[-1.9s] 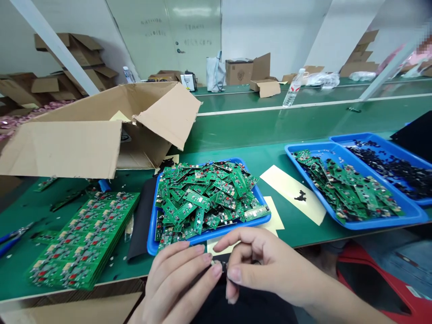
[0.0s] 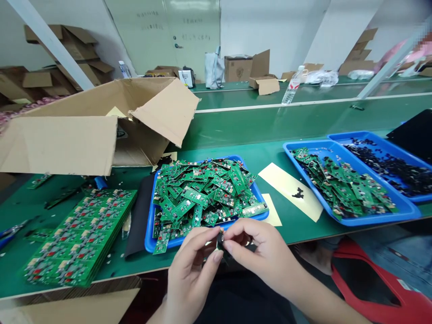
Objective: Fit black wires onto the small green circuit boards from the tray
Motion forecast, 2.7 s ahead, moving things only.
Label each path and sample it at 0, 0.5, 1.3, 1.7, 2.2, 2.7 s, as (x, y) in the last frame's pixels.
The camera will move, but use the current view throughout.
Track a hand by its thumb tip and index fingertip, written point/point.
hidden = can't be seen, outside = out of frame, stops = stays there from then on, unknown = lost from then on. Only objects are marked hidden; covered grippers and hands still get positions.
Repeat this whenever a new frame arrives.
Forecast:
small green circuit board: (219, 243) (221, 237) (225, 252) (224, 248) (221, 249) (228, 243)
thin black strip: (221, 243) (223, 237) (250, 245) (249, 250) (241, 249) (249, 239)
left hand: (216, 251)/(220, 233) (218, 243)/(222, 232) (219, 244)/(211, 234) (210, 237)/(217, 232) (213, 231)/(214, 222) (219, 229)/(219, 226)
right hand: (227, 245)/(224, 249) (231, 237)/(226, 249) (238, 263)/(239, 244) (237, 256)/(237, 244) (229, 257)/(232, 243) (241, 248)/(250, 230)

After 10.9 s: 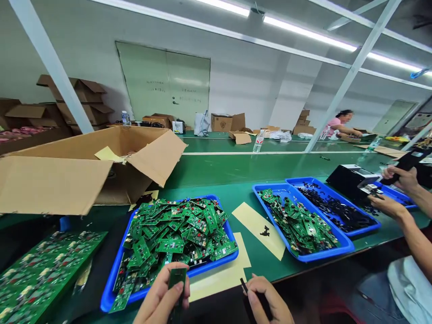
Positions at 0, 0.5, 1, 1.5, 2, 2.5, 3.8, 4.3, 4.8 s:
small green circuit board: hidden (197, 284) (196, 285) (197, 284) (198, 283) (200, 283) (203, 290) (195, 283) (184, 275)
thin black strip: hidden (208, 275) (208, 274) (211, 271) (212, 269) (211, 267) (210, 303) (201, 298) (190, 282)

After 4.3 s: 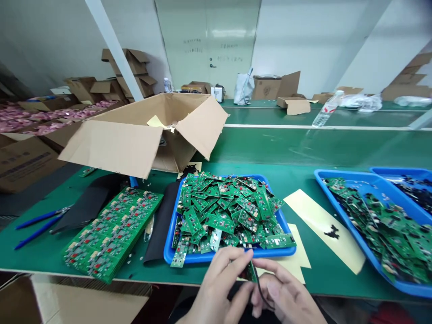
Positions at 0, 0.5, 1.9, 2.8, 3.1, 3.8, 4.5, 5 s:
small green circuit board: (252, 272) (244, 265) (249, 268) (245, 265) (246, 266) (258, 265) (257, 270) (263, 277)
thin black strip: (261, 292) (253, 277) (257, 271) (251, 258) (252, 262) (261, 266) (263, 273) (261, 277)
left hand: (245, 283)/(254, 254) (241, 271)/(246, 257) (247, 281)/(255, 252) (243, 259)/(254, 254) (249, 263)/(256, 282) (248, 267)/(260, 254) (251, 275)/(254, 261) (264, 293)/(271, 267)

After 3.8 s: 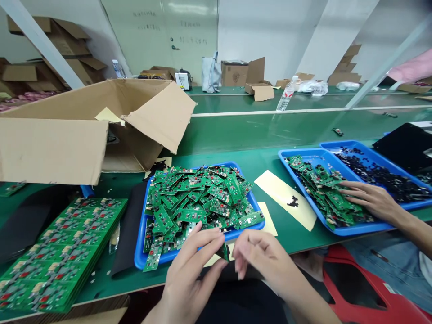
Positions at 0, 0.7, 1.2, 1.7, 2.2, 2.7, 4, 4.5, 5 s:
small green circuit board: (224, 252) (223, 258) (226, 263) (224, 270) (221, 256) (221, 273) (244, 252) hidden hidden
thin black strip: (227, 252) (228, 259) (228, 263) (224, 255) (219, 247) hidden hidden hidden hidden
left hand: (216, 257)/(225, 241) (218, 263)/(220, 250) (230, 277)/(232, 253) (218, 251)/(220, 233) (222, 259)/(220, 240) (215, 252)/(220, 235) unknown
right hand: (238, 240)/(237, 259) (230, 266)/(238, 279) (230, 264)/(239, 273) (239, 252)/(228, 243) (229, 252)/(225, 263) (232, 243)/(230, 260) (244, 226)/(234, 231) (342, 178)/(343, 182) (322, 196)/(317, 190)

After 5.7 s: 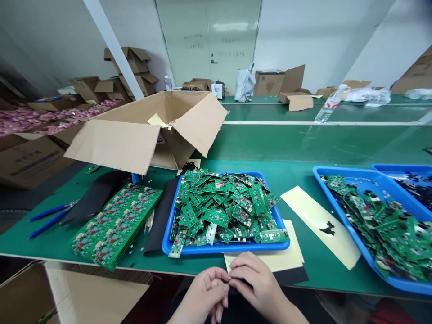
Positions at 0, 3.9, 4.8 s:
small green circuit board: hidden (227, 258) (251, 285)
thin black strip: hidden (277, 270) (260, 264)
left hand: (234, 284)/(228, 284) (225, 245)/(220, 236) (255, 265)/(266, 262)
right hand: (233, 278)/(229, 281) (281, 269)/(277, 262) (265, 268)/(258, 271)

